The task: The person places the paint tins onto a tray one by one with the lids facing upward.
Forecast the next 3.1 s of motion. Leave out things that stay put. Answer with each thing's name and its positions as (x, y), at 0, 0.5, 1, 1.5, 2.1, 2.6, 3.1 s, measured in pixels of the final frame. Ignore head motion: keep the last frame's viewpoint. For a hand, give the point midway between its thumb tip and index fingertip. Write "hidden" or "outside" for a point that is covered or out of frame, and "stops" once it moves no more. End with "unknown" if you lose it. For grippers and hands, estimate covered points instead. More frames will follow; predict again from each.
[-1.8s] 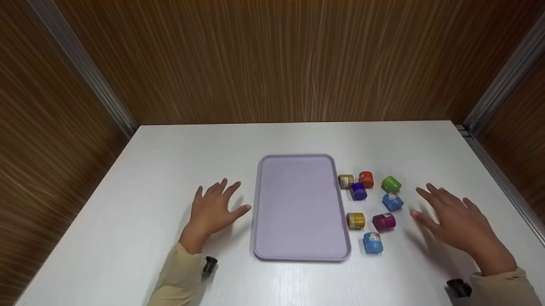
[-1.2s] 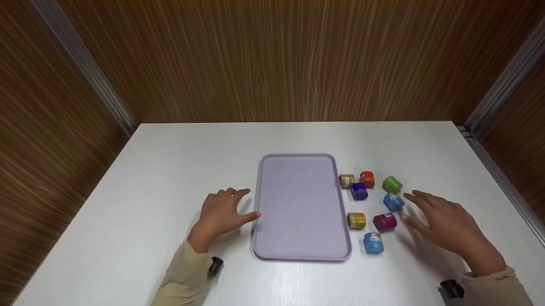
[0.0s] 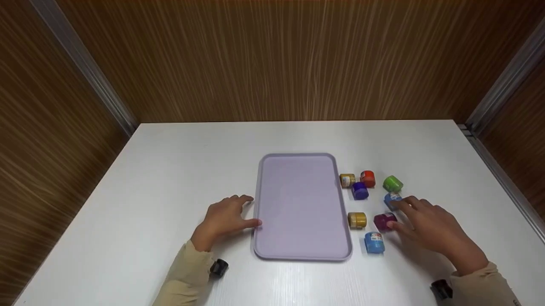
magenta paint tin: (385, 222) (385, 222) (385, 222) (385, 222) (384, 222) (387, 220) (378, 205)
right hand: (394, 212) (388, 218) (389, 221) (388, 222) (386, 222) (388, 221) (381, 206)

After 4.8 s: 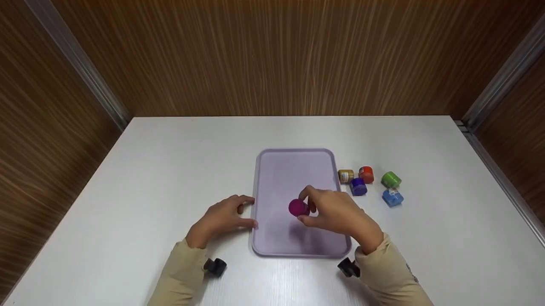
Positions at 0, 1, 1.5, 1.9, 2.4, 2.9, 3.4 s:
magenta paint tin: (298, 208) (275, 218) (269, 225) stops
right hand: (305, 208) (283, 219) (277, 225) (276, 228) (278, 228) (278, 228) (287, 219)

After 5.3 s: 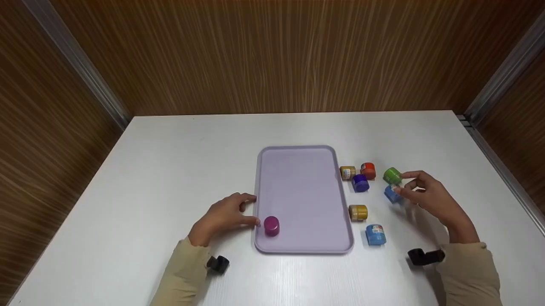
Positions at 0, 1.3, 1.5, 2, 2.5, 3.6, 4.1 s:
right hand: (402, 180) (400, 191) (399, 192) (399, 193) (399, 193) (402, 193) (404, 191)

